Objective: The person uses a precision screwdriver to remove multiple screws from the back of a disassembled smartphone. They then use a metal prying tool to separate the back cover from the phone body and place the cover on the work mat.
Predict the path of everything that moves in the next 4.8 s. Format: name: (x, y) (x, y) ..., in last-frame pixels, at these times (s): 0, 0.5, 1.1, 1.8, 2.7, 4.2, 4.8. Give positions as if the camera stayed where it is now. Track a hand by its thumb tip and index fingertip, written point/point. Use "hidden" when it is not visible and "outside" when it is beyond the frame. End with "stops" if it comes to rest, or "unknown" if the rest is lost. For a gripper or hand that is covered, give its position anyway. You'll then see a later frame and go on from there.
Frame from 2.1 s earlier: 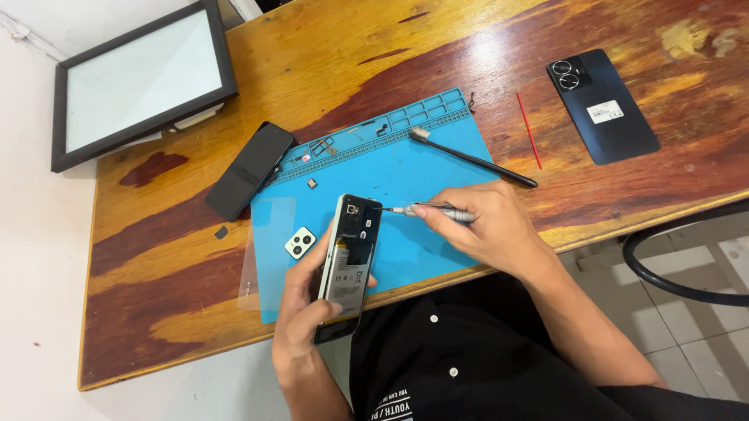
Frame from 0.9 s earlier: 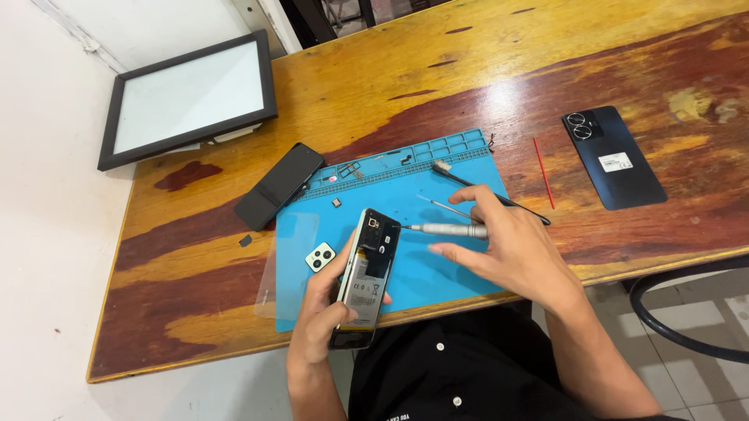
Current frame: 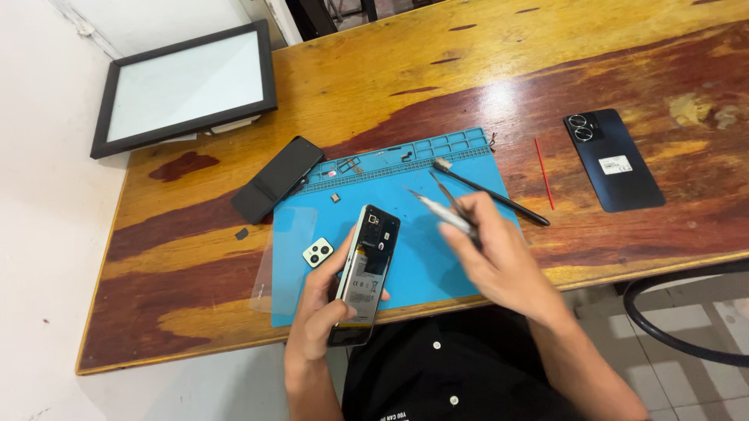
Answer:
opened smartphone with exposed battery: (365, 275) (364, 277) (361, 275) (360, 276) (357, 272) (381, 265) (377, 273)
silver precision screwdriver: (446, 215) (394, 229) (405, 220) (405, 222) (444, 222) (449, 238) (445, 241)
thin metal prying tool: (454, 201) (397, 214) (407, 204) (407, 205) (453, 209) (459, 231) (452, 234)
left hand: (344, 318)/(366, 225) (346, 321)/(364, 230) (345, 317)/(361, 225) (344, 316)/(355, 224) (341, 312)/(349, 219) (382, 292)/(369, 214) (369, 312)/(371, 221)
right hand: (441, 228)/(453, 221) (405, 238)/(399, 221) (408, 228)/(405, 217) (412, 233)/(411, 219) (444, 230)/(439, 211) (443, 238)/(443, 226) (439, 245)/(439, 228)

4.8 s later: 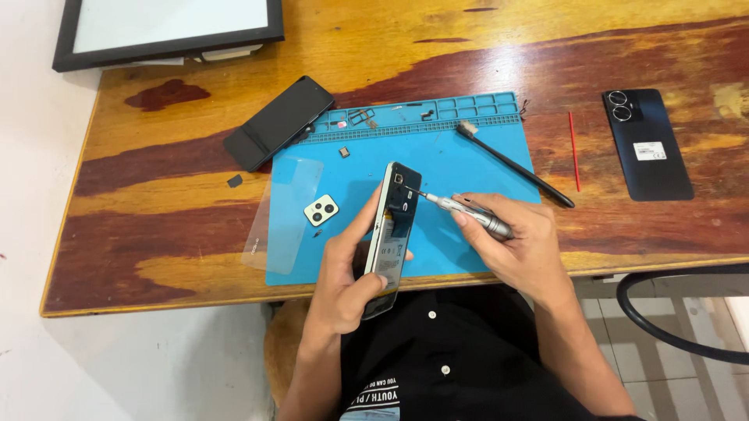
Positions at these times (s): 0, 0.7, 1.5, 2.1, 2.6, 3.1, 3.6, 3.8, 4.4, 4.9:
left hand: (377, 281)/(388, 181) (365, 293)/(393, 197) (360, 284)/(391, 192) (361, 286)/(385, 191) (358, 291)/(385, 195) (355, 287)/(383, 195) (363, 282)/(389, 191) stops
right hand: (456, 215)/(458, 197) (465, 209)/(467, 202) (454, 217)/(463, 197) (449, 231)/(471, 187) (449, 216)/(468, 197) (445, 217)/(461, 206) (448, 215)/(465, 201) (454, 211)/(467, 200) (453, 214)/(458, 206) (453, 223)/(455, 202)

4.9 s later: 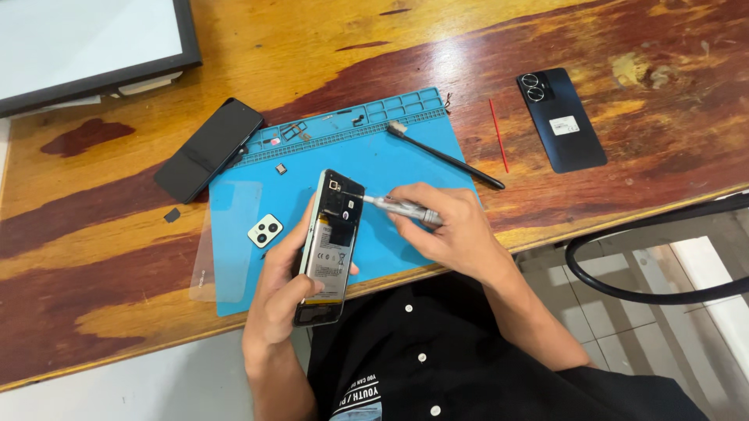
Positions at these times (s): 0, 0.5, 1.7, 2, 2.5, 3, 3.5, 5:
opened smartphone with exposed battery: (329, 247) (333, 246) (329, 251) (315, 233) (319, 219) (315, 226) (323, 223) (324, 225)
silver precision screwdriver: (396, 207) (406, 201) (400, 200) (434, 187) (427, 207) (519, 328) (473, 318) (447, 303)
thin metal prying tool: (416, 194) (420, 190) (411, 185) (441, 179) hidden hidden hidden hidden
left hand: (312, 289)/(328, 195) (311, 294)/(332, 198) (311, 299)/(328, 201) (311, 280)/(314, 180) (316, 255)/(297, 169) (316, 267)/(292, 178) (318, 260)/(304, 174) (319, 262)/(307, 177)
right hand: (392, 218)/(391, 197) (400, 213)/(410, 174) (398, 212)/(408, 137) (424, 191)/(426, 174) (446, 208)/(450, 212) (486, 315)/(514, 307) (474, 323)/(457, 308) (457, 305)/(442, 294)

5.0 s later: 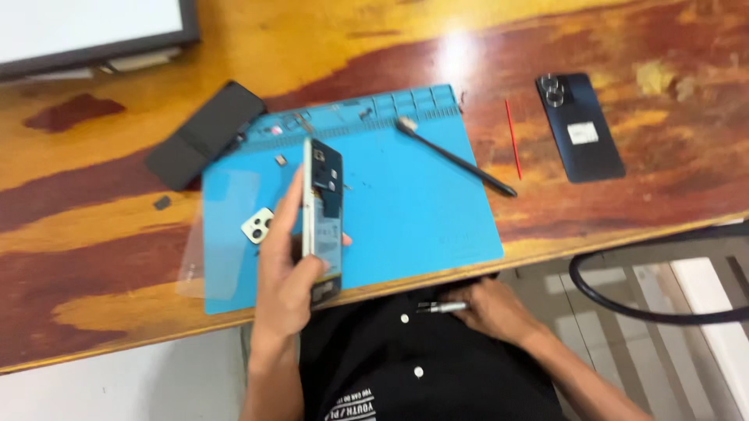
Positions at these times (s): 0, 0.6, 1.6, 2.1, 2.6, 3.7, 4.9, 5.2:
opened smartphone with exposed battery: (323, 221) (323, 218) (323, 220) (326, 220) (327, 219) (274, 173) (279, 116) (290, 131)
silver precision screwdriver: (445, 308) (448, 294) (430, 302) (428, 296) (557, 280) (383, 173) (372, 100) (366, 112)
thin metal prying tool: hidden hidden hidden hidden hidden (382, 157) (379, 92) (375, 105)
left hand: (315, 261)/(307, 168) (316, 263)/(312, 171) (318, 263)/(309, 170) (320, 259)/(315, 167) (321, 255)/(317, 166) (257, 176)/(273, 126) (257, 46)/(305, 19) (276, 69)/(325, 50)
right hand: (455, 311)/(440, 298) (451, 304)/(433, 285) (444, 289)/(436, 265) (446, 289)/(441, 285) (533, 295)/(510, 284) (388, 188)/(395, 177) (365, 106)/(376, 94) (360, 121)/(369, 105)

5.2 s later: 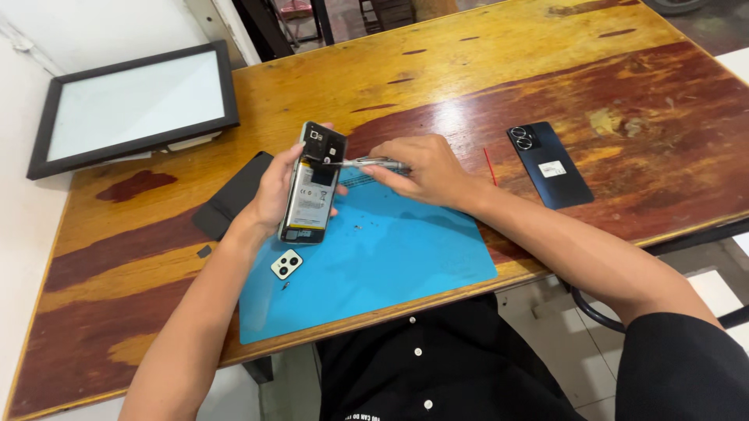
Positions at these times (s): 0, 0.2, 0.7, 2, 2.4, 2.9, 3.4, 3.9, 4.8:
opened smartphone with exposed battery: (312, 184) (302, 190) (304, 200) (317, 206) (318, 212) stops
silver precision screwdriver: (372, 164) (372, 157) (360, 177) (371, 159) (376, 162) (377, 161) (379, 161) stops
thin metal prying tool: (379, 158) (378, 151) (371, 171) (374, 144) (374, 147) (374, 149) (378, 152) (379, 148) (385, 150)
left hand: (302, 137)/(338, 121) (291, 134)/(313, 129) (277, 123)/(323, 140) (302, 140)/(345, 139) (307, 146)/(351, 152) (305, 145)/(349, 153) (310, 144)/(351, 156) (314, 148)/(349, 156) (320, 153)/(356, 160)
right hand: (368, 171)/(374, 158) (366, 166)/(377, 152) (362, 187)/(361, 171) (366, 164)/(366, 156) (367, 171)/(368, 154) (367, 169)/(367, 157) (367, 166)/(370, 155) (368, 169)/(373, 153) (373, 162)/(375, 151)

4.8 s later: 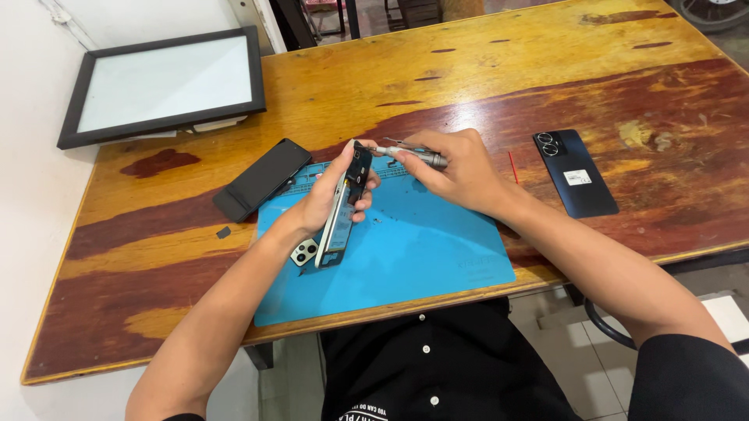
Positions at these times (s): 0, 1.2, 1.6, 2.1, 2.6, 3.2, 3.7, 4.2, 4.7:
left hand: (347, 143)/(380, 154) (351, 147)/(380, 153) (351, 149)/(378, 151) (353, 151)/(378, 151) (357, 149)/(381, 155) (359, 151)/(383, 156) (361, 152)/(383, 155) (360, 150)/(381, 155) (329, 137)/(381, 158)
right hand: (400, 156)/(402, 146) (399, 163)/(399, 142) (397, 166)/(396, 143) (398, 160)/(403, 137) (397, 160)/(403, 130) (402, 154)/(408, 125) (402, 151)/(409, 128) (399, 161)/(404, 135) (397, 159)/(402, 129)

